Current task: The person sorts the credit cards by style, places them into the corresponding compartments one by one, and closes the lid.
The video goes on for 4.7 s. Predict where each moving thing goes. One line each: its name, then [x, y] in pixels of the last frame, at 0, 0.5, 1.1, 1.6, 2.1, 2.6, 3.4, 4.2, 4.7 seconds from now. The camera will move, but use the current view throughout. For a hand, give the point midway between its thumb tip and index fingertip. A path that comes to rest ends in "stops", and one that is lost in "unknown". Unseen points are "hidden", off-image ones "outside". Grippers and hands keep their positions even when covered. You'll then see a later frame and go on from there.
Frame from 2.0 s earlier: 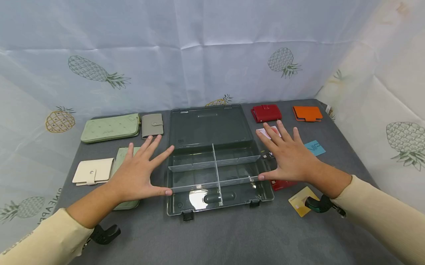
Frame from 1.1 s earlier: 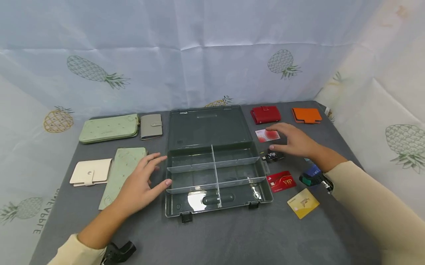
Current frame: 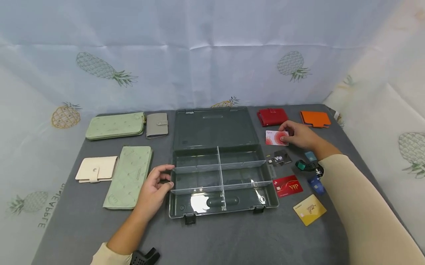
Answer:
pink and white card: [277, 138] [255, 128] [203, 152] [199, 163] stops
right hand: [282, 135] [262, 123] [208, 145] [201, 157] [202, 156] [232, 147] [280, 153] [280, 155] [285, 145]

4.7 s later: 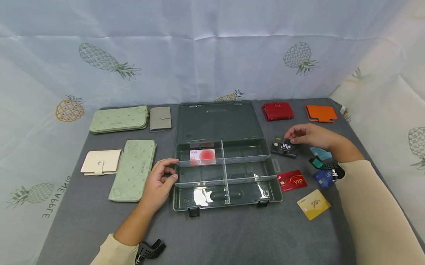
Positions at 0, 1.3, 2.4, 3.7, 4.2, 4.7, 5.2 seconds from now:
black VIP card: [285, 148] [243, 151] stops
light blue VIP card: [322, 152] [322, 152] [322, 152] [321, 150] [320, 151] [324, 150] [311, 144]
right hand: [290, 140] [246, 145] [283, 142] [324, 150] [323, 150] [328, 145] [321, 138]

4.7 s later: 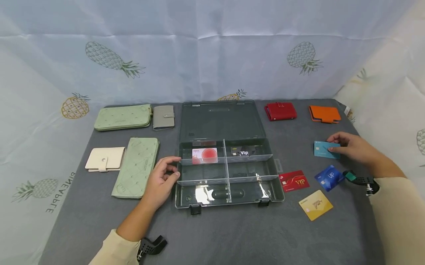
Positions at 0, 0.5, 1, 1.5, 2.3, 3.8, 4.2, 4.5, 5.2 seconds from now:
light blue VIP card: [327, 150] [315, 144] [273, 146] [231, 155] [204, 171] stops
right hand: [331, 145] [324, 138] [281, 138] [237, 147] [206, 167] [246, 168] [280, 173] [295, 177] [296, 182]

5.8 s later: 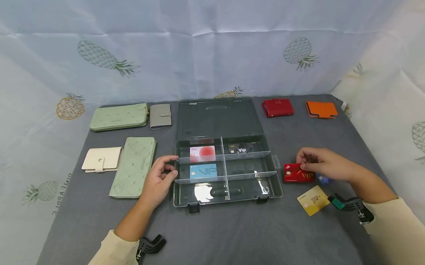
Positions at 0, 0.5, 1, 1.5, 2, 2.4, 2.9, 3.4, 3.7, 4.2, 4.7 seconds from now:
red VIP card: [299, 173] [283, 162] [251, 164] [247, 169] stops
dark blue VIP card: [324, 177] [324, 177] [324, 177] [324, 177] [324, 177] [324, 177] [324, 177] [331, 173] [331, 173] [333, 170] [328, 168]
right hand: [301, 166] [287, 155] [255, 158] [249, 166] [249, 165] [267, 161] [320, 164] [332, 172] [331, 172] [333, 167] [331, 161]

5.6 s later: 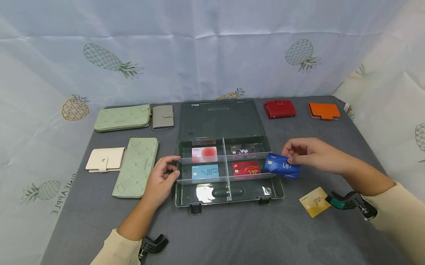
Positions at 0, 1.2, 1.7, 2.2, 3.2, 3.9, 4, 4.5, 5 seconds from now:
dark blue VIP card: [282, 166] [212, 184] [203, 195] stops
gold VIP card: [316, 202] [316, 202] [316, 202] [316, 202] [316, 202] [316, 202] [316, 202] [316, 194] [314, 185]
right hand: [289, 160] [215, 179] [203, 191] [204, 191] [294, 187] [317, 202] [317, 203] [320, 194] [322, 181]

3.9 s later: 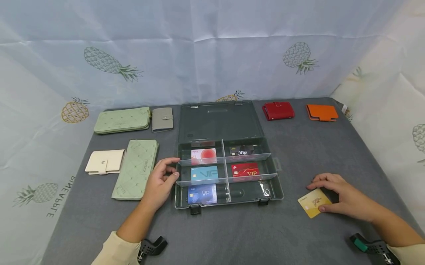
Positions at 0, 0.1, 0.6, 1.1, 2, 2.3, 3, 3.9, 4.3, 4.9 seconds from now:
gold VIP card: [315, 202] [315, 202] [314, 195] [313, 186] [261, 185] [256, 189] [254, 191] stops
left hand: [177, 168] [177, 168] [177, 167] [177, 167] [177, 167] [177, 167] [177, 168] [175, 137] [180, 135] [179, 132]
right hand: [316, 203] [316, 203] [319, 195] [320, 182] [267, 179] [260, 183] [261, 189] [265, 130] stops

